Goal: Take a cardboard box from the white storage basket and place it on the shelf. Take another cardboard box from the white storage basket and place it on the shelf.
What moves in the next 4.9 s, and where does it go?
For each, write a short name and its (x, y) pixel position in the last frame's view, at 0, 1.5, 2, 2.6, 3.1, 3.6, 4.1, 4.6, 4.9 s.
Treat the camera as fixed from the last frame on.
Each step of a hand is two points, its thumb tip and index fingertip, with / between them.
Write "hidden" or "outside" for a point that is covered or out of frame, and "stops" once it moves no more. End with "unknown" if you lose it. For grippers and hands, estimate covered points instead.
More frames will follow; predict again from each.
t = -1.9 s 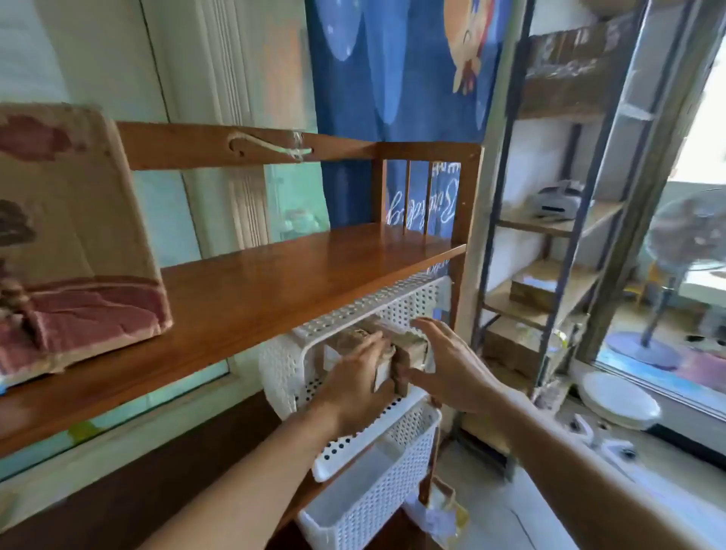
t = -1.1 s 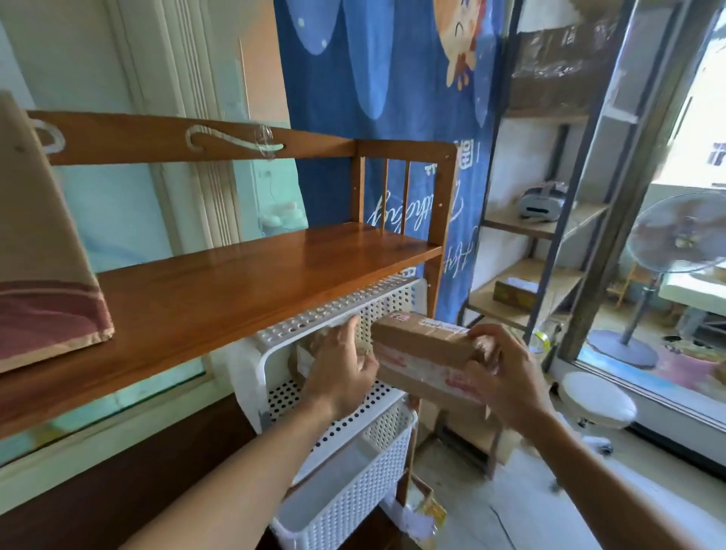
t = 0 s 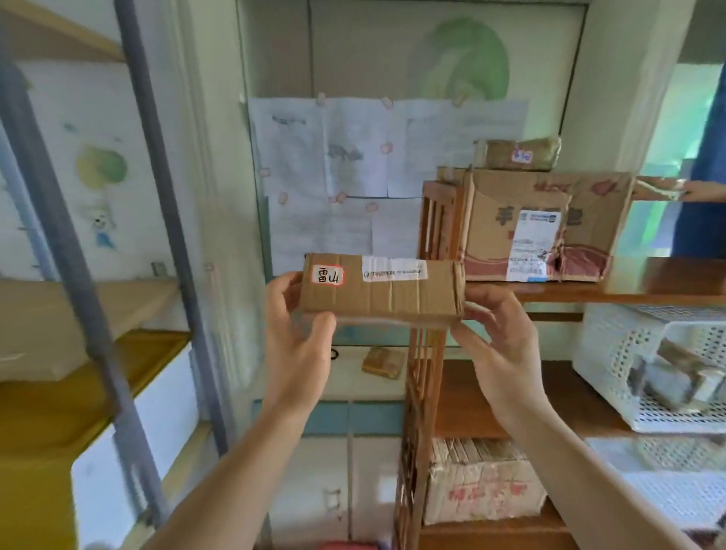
long cardboard box with red-printed tape and white label: (381, 290) outside outside (14, 316) (5, 301) stops
left hand: (329, 306)/(315, 278) outside outside outside outside outside (104, 318)/(124, 297) (487, 395)/(512, 369) (640, 390)/(653, 372)
right hand: (451, 321)/(460, 296) outside outside (33, 307)/(54, 295) (19, 320)/(33, 291) (113, 368)/(160, 319) (151, 357)/(171, 314) (519, 423)/(545, 382) (678, 419)/(701, 392)

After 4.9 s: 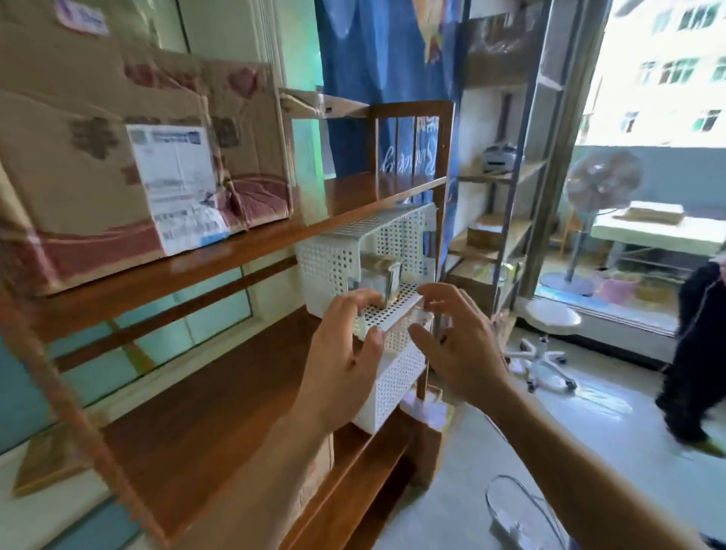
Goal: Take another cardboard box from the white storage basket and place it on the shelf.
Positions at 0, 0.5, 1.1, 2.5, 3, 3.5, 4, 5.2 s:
crumpled cardboard box with clear tape: (378, 278) (375, 266) (430, 287) hidden hidden hidden hidden hidden
left hand: (379, 323)/(380, 296) (396, 269)/(393, 255) (398, 288)/(398, 268) unknown
right hand: (411, 330)/(416, 295) (374, 271)/(381, 254) (435, 296)/(455, 265) unknown

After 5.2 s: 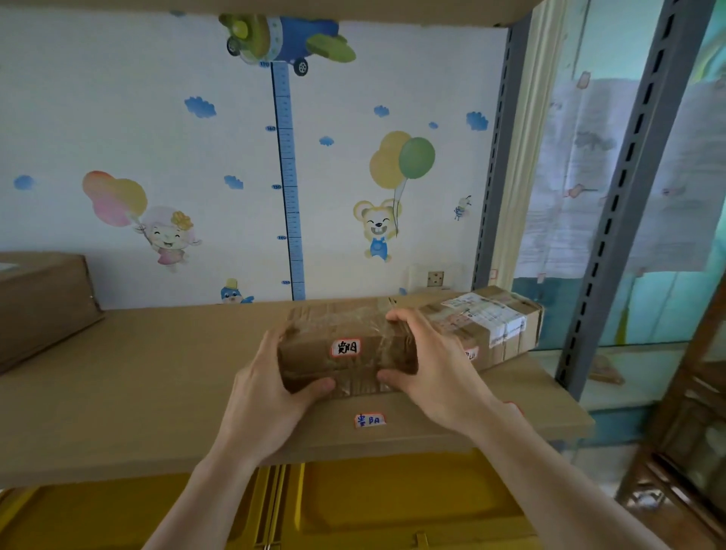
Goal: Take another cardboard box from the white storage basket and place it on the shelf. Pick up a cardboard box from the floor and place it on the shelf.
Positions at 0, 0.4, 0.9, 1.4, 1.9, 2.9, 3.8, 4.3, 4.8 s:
long cardboard box with red-printed tape and white label: (485, 327) hidden hidden hidden hidden outside (651, 464) (517, 356) (480, 304)
left hand: (337, 379)/(297, 320) (332, 379)/(295, 320) (338, 375)/(303, 317) (399, 352)/(360, 294) outside outside outside (669, 443)/(477, 330) (373, 369)/(388, 309)
right hand: (375, 372)/(385, 315) (517, 309)/(493, 284) (417, 342)/(408, 313) (472, 357)/(471, 316) outside outside outside outside/(716, 329) (583, 331)/(575, 253)

